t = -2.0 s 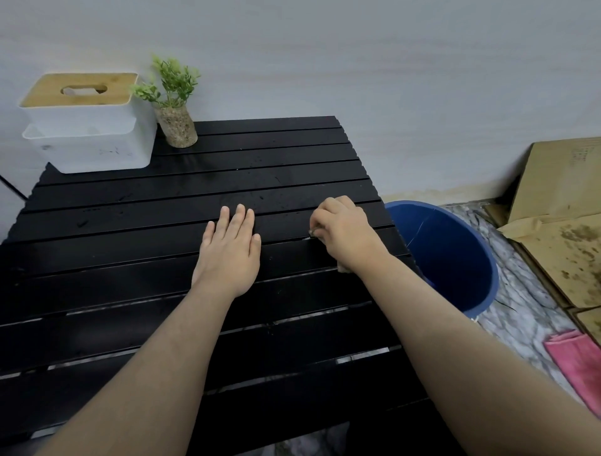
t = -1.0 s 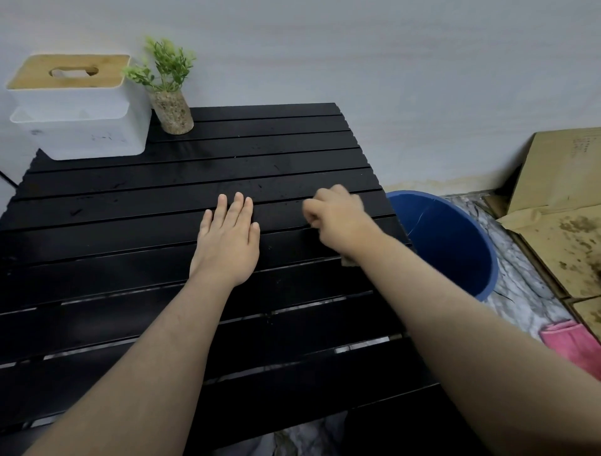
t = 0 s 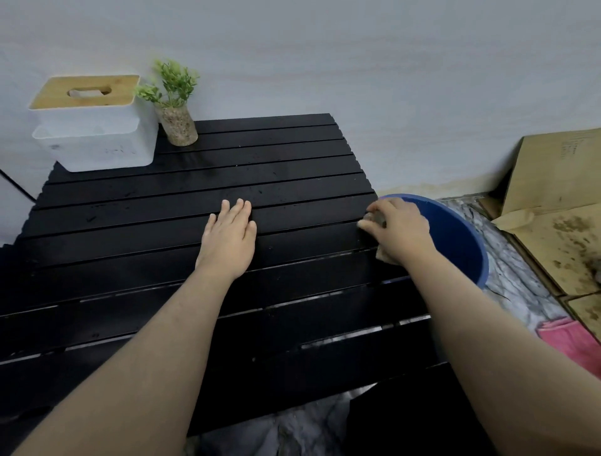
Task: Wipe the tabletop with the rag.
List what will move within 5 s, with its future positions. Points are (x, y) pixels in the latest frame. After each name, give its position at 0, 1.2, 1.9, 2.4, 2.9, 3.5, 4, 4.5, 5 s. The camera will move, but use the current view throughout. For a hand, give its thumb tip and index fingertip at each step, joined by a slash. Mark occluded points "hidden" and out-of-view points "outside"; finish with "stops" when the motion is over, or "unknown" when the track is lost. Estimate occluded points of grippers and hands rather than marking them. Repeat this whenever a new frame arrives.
small grey-beige rag: (379, 235) (331, 312) (91, 399) outside (133, 342) (202, 255) (270, 196) (287, 187) (232, 153)
left hand: (251, 220)/(245, 199) (206, 319)/(197, 282) (39, 399)/(33, 352) outside outside (51, 296)/(48, 262) (66, 249)/(62, 219) (78, 235)/(75, 210) (100, 194)/(96, 174)
right hand: (363, 220)/(369, 210) (331, 316)/(334, 295) (102, 410)/(126, 365) (4, 435)/(53, 372) (129, 354)/(162, 314) (201, 268)/(219, 239) (263, 208)/(279, 196) (281, 200)/(294, 186) (239, 170)/(239, 153)

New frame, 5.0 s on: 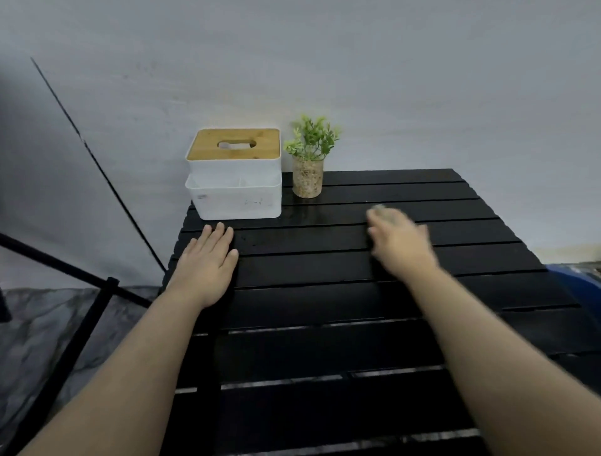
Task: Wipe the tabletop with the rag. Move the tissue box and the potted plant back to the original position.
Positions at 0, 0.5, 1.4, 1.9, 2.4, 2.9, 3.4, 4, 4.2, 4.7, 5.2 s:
small grey-beige rag: (379, 212) (376, 201) (448, 203) (573, 411) outside outside hidden hidden hidden hidden hidden
small potted green plant: (309, 161) (309, 161) (309, 161) (309, 161) (309, 161) (309, 161) (309, 161) (350, 158) (427, 158) (446, 152) (450, 150)
left hand: (234, 246)/(228, 223) (299, 233)/(292, 210) (358, 227)/(348, 205) (450, 349)/(422, 308) outside/(487, 399) (424, 334)/(395, 282) (263, 163)/(248, 140) (261, 172)/(249, 145) (260, 174)/(249, 146) (261, 170)/(243, 147) (205, 154)/(190, 143)
right hand: (377, 229)/(375, 209) (370, 225)/(364, 202) (434, 217)/(431, 203) (539, 440)/(500, 386) outside (528, 334)/(501, 300) (315, 177)/(332, 160) (338, 167)/(347, 156) (412, 165)/(423, 155) (433, 163)/(459, 156) (259, 152)/(270, 138)

